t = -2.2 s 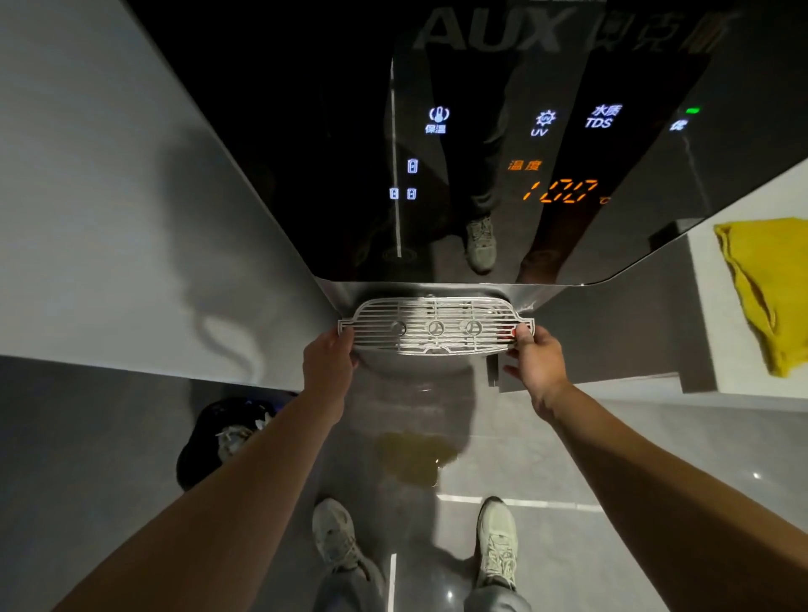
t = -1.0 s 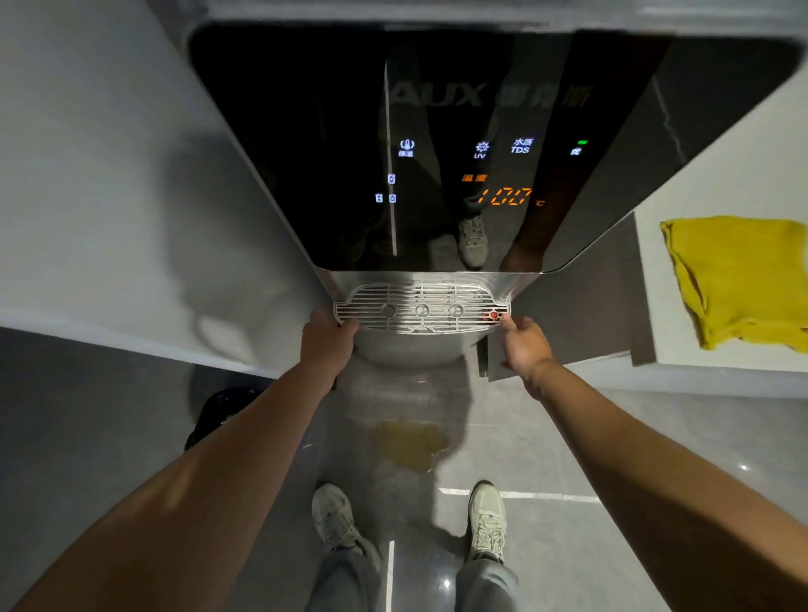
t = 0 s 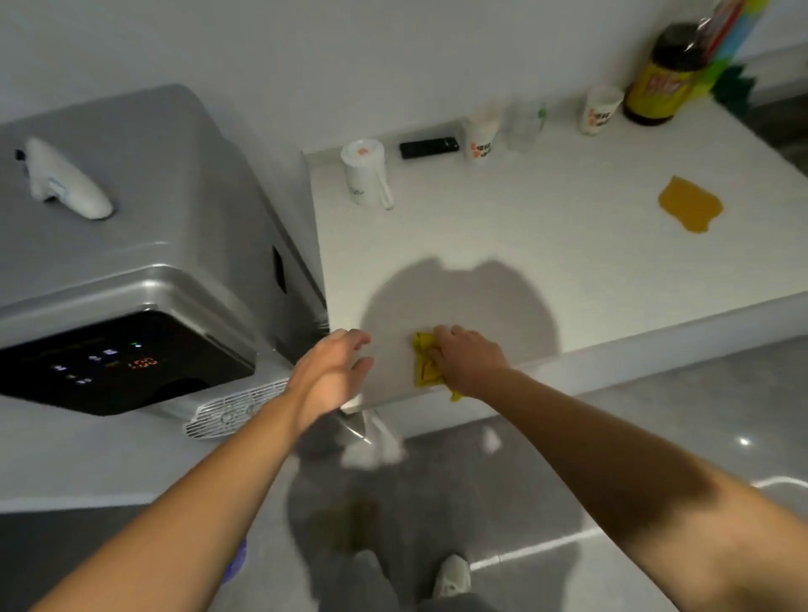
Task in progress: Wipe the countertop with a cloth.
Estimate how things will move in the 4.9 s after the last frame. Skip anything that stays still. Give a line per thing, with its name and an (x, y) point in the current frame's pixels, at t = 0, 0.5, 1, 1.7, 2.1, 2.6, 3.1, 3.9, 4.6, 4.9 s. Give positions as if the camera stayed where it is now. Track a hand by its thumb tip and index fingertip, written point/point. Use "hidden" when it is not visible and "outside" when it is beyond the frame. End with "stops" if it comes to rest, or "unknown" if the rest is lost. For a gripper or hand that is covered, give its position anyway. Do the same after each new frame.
yellow cloth: (432, 360) (641, 260) (763, 255) (725, 198) (694, 183) (731, 241) (700, 216) (682, 222) (671, 210) (653, 172)
left hand: (369, 358)/(366, 338) (548, 270)/(532, 251) (617, 211)/(598, 191) (613, 210)/(592, 187) (615, 212)/(595, 185) (616, 208)/(594, 187) (612, 209)/(592, 189) (608, 203)/(596, 186) (573, 208)/(551, 183) (571, 213)/(547, 187)
right hand: (432, 347)/(440, 344) (653, 228)/(663, 244) (776, 235)/(781, 247) (738, 175)/(723, 179) (707, 187)/(689, 170) (721, 244)/(722, 226) (675, 210)/(703, 197) (704, 235)/(675, 205) (631, 199)/(674, 185) (633, 180)/(644, 153)

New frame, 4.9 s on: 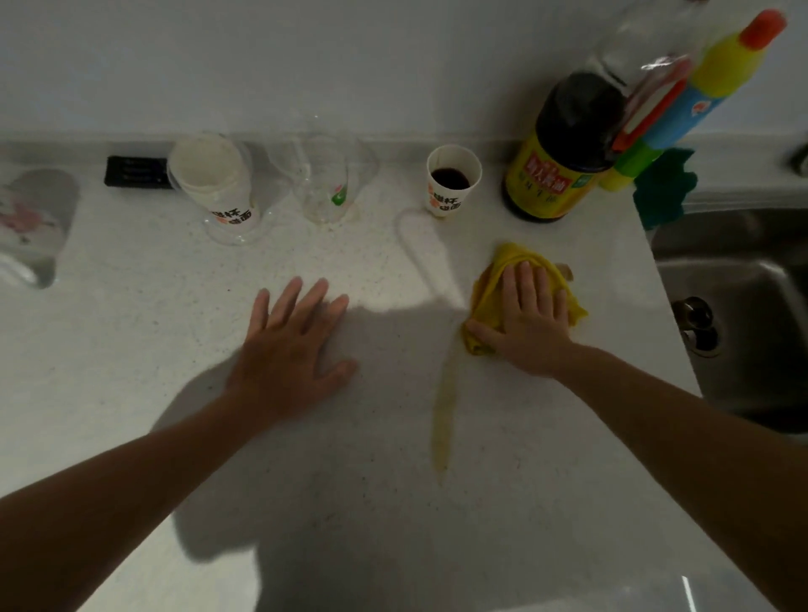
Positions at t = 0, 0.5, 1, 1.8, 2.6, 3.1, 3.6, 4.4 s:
yellow cloth: (518, 295) (490, 295) (455, 330) (454, 453) (398, 387) (384, 542) (352, 296) outside
left hand: (351, 360)/(337, 299) (352, 358)/(338, 295) (354, 357)/(340, 294) (306, 391)/(309, 325) (226, 431)/(220, 359) (221, 429)/(215, 359) (228, 428)/(216, 358) outside/(127, 598)
right hand: (465, 321)/(509, 267) (480, 290)/(470, 266) (455, 348)/(424, 319) (408, 442)/(467, 421) (389, 425)/(371, 368) (329, 581)/(365, 508) (312, 320)/(335, 268) outside

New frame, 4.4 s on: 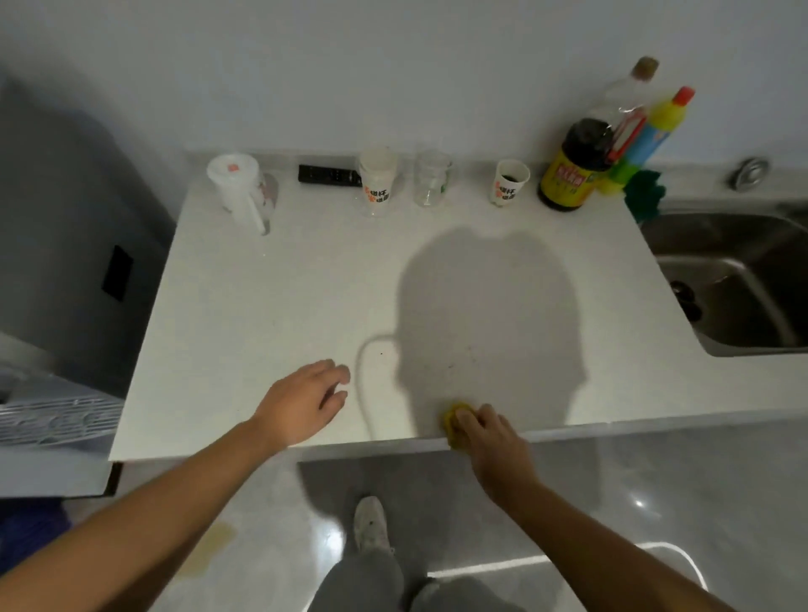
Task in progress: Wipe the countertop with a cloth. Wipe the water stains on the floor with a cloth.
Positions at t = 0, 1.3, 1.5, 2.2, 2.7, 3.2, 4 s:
yellow cloth: (457, 424) outside outside (243, 565) (226, 541) (228, 568) (183, 525)
left hand: (341, 394)/(346, 388) outside outside (143, 591)/(133, 563) (145, 600)/(134, 559) (139, 609)/(134, 564) outside/(105, 574)
right hand: (461, 445)/(460, 425) outside outside (250, 547)/(252, 531) (211, 567)/(226, 514) (203, 600)/(229, 551) (190, 555)/(164, 515)

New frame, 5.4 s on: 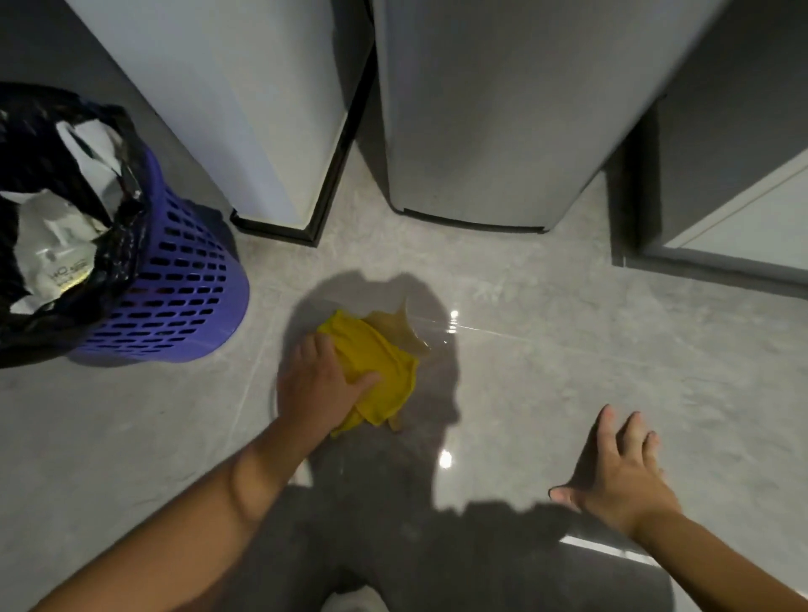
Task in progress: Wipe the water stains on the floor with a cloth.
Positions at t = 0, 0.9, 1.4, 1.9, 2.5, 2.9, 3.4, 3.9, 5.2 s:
yellow cloth: (366, 368) (400, 436) (454, 295) (464, 390) (423, 383) (556, 307) (447, 445) (417, 318) (427, 605)
left hand: (379, 376)/(328, 351) (424, 501)/(412, 426) (507, 343)/(458, 279) (432, 458)/(481, 397) (483, 443)/(431, 359) (524, 368)/(573, 303) (450, 540)/(476, 436) (464, 373)/(423, 295) (477, 596)/(444, 578)
right hand: (543, 490)/(613, 408) (543, 488)/(614, 407) (545, 485)/(618, 406) (548, 487)/(617, 406) (549, 486)/(618, 407) (552, 483)/(618, 408) (548, 488)/(615, 407) (550, 487)/(618, 409) outside

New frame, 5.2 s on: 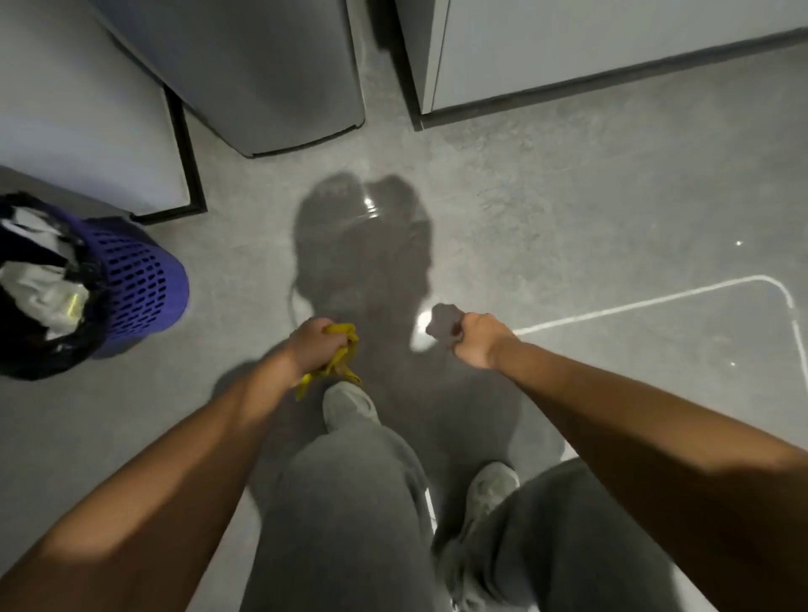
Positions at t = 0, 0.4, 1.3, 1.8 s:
yellow cloth: (335, 353) (39, 602) hidden hidden
left hand: (350, 340)/(343, 343) (91, 582)/(98, 498) unknown
right hand: (454, 346)/(453, 338) outside unknown

